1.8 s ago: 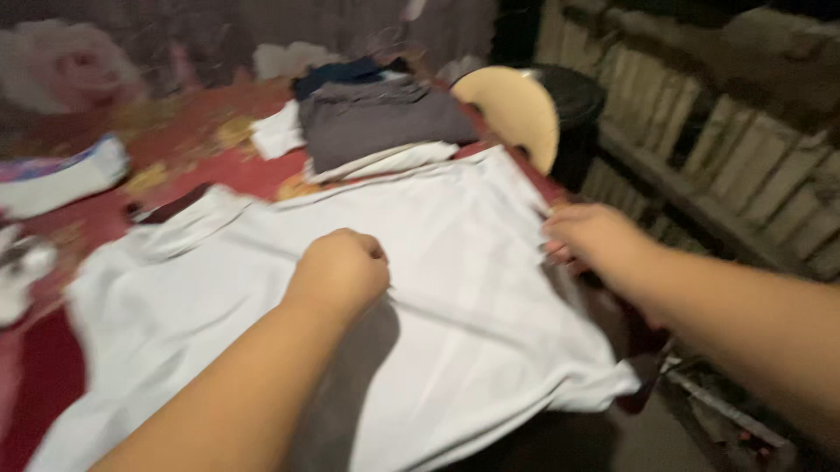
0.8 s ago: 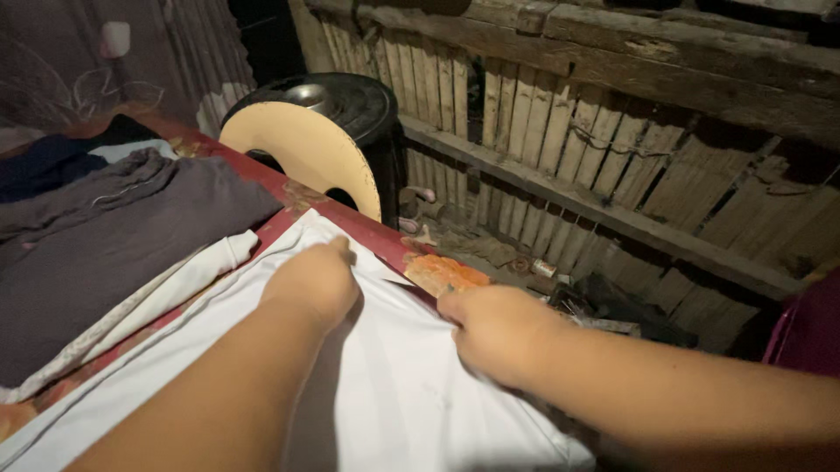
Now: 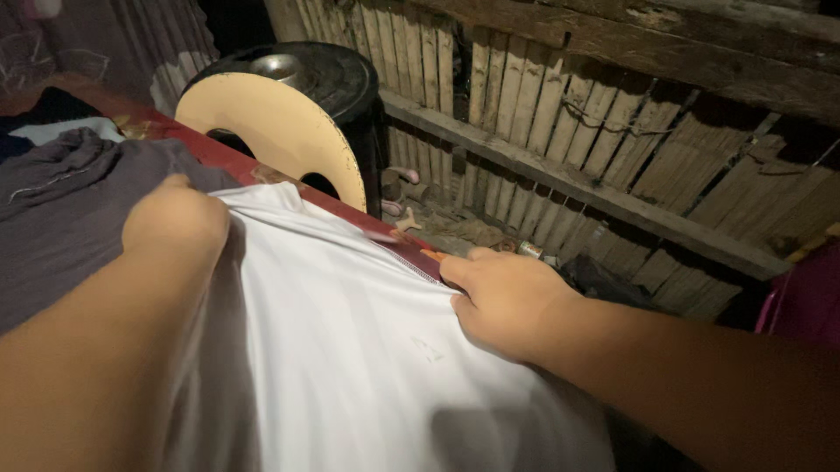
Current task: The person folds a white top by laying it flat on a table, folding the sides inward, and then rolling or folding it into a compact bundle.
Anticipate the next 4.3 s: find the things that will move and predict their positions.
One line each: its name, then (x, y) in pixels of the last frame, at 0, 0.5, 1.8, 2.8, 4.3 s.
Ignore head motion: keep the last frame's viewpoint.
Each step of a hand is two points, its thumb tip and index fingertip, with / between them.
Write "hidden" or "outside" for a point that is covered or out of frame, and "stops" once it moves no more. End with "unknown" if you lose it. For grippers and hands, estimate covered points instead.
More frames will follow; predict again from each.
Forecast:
white top with maroon trim: (289, 406) (233, 428) outside outside outside
left hand: (227, 224)/(212, 207) (208, 309)/(209, 304) outside outside outside
right hand: (462, 303)/(457, 289) (446, 286)/(446, 275) (457, 408)/(444, 333) (502, 373)/(502, 361) (494, 235)/(476, 295)

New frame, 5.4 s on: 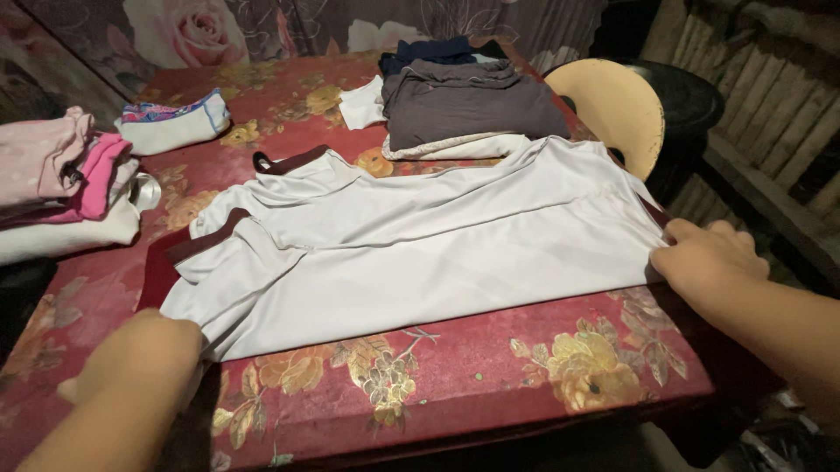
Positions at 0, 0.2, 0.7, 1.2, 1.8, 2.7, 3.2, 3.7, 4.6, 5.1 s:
white top with maroon trim: (407, 243) (411, 243) (424, 254) (446, 292) (450, 290) (446, 284) (444, 276) (447, 274) (441, 274) (443, 267)
left hand: (183, 363)/(157, 356) (124, 300)/(121, 306) (138, 315)/(146, 313) (236, 312)/(243, 281) (221, 273)/(219, 248) (255, 279)/(258, 263) (230, 282)/(223, 259) (292, 392)/(283, 356) (280, 320)/(273, 306) (211, 278)/(200, 273)
right hand: (657, 258)/(671, 235) (665, 227)/(675, 224) (756, 246)/(744, 247) (669, 277)/(646, 236) (680, 246)/(669, 234) (564, 291)/(561, 250) (564, 288)/(562, 245) (563, 282)/(562, 240) (564, 283)/(563, 243) (590, 254)/(595, 240)

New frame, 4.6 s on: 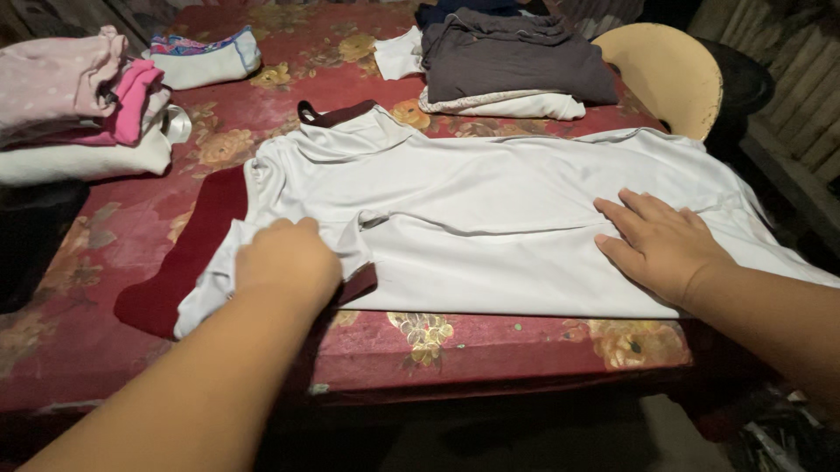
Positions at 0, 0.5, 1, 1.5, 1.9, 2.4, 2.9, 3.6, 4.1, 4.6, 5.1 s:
white top with maroon trim: (479, 223) (482, 216) (477, 213) (485, 215) (497, 212) (488, 221) (489, 207) (493, 217) (496, 220) (487, 218) (488, 219)
left hand: (316, 254)/(307, 242) (250, 205)/(237, 202) (370, 314)/(363, 288) (229, 316)/(214, 292) (206, 283)/(193, 269) (249, 305)/(238, 280) (308, 289)/(294, 280) (484, 229)/(477, 210) (498, 227)/(490, 217) (418, 243)/(425, 216) (273, 274)/(285, 256)
right hand: (602, 242)/(603, 203) (633, 215)/(637, 202) (561, 272)/(556, 219) (745, 293)/(744, 260) (810, 263)/(801, 254) (757, 279)/(772, 251) (764, 257)/(759, 253) (747, 242)/(748, 234) (719, 238)/(711, 195) (712, 214)/(712, 213) (755, 219)/(735, 208)

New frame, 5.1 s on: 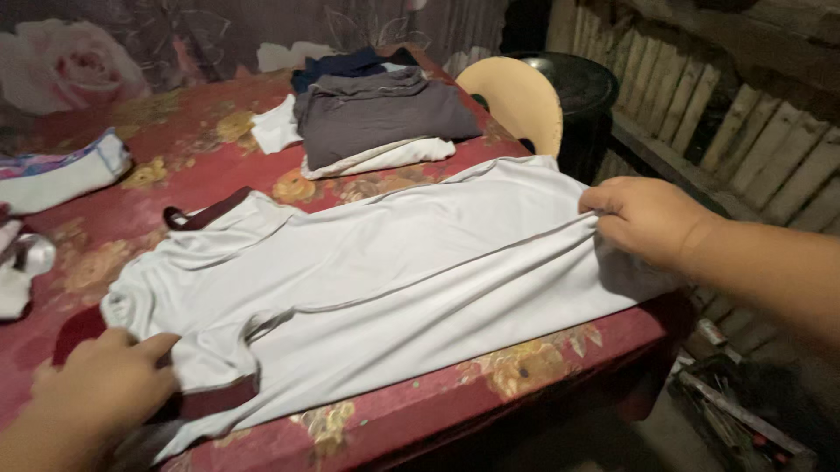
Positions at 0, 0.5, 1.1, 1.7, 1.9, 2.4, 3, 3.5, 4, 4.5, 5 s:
white top with maroon trim: (374, 282) (373, 293) (371, 292) (364, 300) (366, 302) (368, 285) (376, 292) (375, 300) (379, 316) (368, 309) (381, 327)
left hand: (159, 403)/(174, 376) (154, 380)/(152, 364) (127, 392)/(139, 378) (128, 437)/(143, 390) (217, 361)/(208, 341) (374, 380)/(375, 368) (402, 363)/(372, 305) (300, 281)/(291, 271) (206, 246)/(160, 222) (164, 218)/(146, 217) (95, 312)/(78, 301)
right hand: (601, 224)/(585, 216) (643, 217)/(618, 199) (662, 237)/(660, 246) (647, 242)/(686, 226) (652, 267)/(672, 265) (691, 255)/(683, 250) (552, 307)/(533, 258) (566, 221)/(564, 187) (507, 188)/(494, 163) (520, 166)/(520, 155) (582, 206)/(574, 195)

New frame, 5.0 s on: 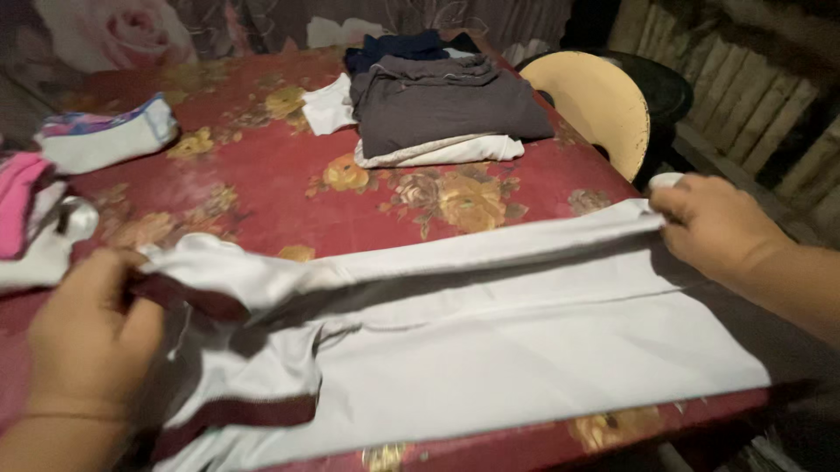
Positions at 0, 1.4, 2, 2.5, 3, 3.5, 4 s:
white top with maroon trim: (440, 334) (426, 332) (425, 329) (439, 332) (458, 334) (478, 327) (494, 327)
left hand: (152, 284)/(136, 271) (240, 286)/(232, 302) (217, 323)/(208, 331) (291, 355)/(273, 295) (441, 319)/(440, 315) (519, 312)/(515, 301) (519, 313)/(513, 307)
right hand: (669, 227)/(658, 213) (314, 311)/(333, 296) (330, 313)/(335, 305) (401, 326)/(394, 276) (690, 271)/(675, 242) (699, 244)/(684, 232) (743, 255)/(740, 233)

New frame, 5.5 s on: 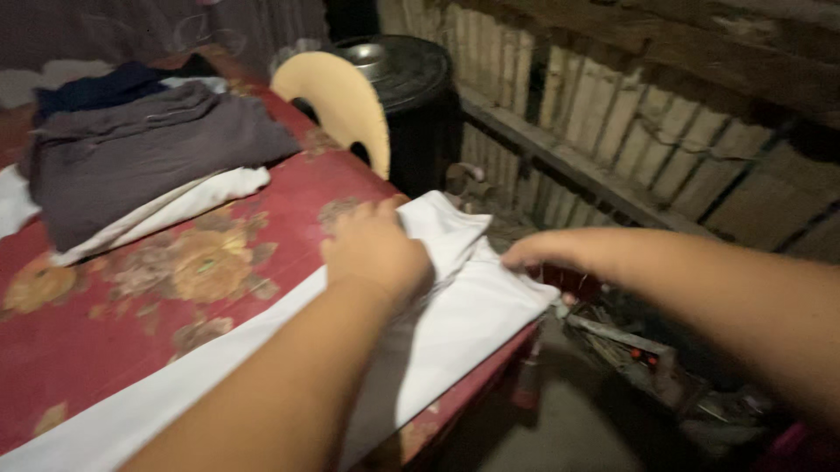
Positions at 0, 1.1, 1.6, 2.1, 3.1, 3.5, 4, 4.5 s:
white top with maroon trim: (269, 393) (322, 377) (195, 465) (196, 453) (338, 372) (269, 386) (279, 385) (285, 376)
left hand: (403, 239)/(399, 197) (409, 179)/(424, 168) (231, 251)/(263, 241) (284, 298)/(288, 290) (367, 169)/(377, 148) (367, 204)/(378, 204) (484, 161)/(488, 184) (376, 322)/(371, 295)
right hand: (511, 265)/(509, 271) (530, 207)/(530, 209) (352, 365)/(370, 349) (387, 392)/(381, 373) (472, 269)/(467, 252) (463, 256)/(454, 271) (530, 227)/(485, 239) (482, 270)/(479, 232)

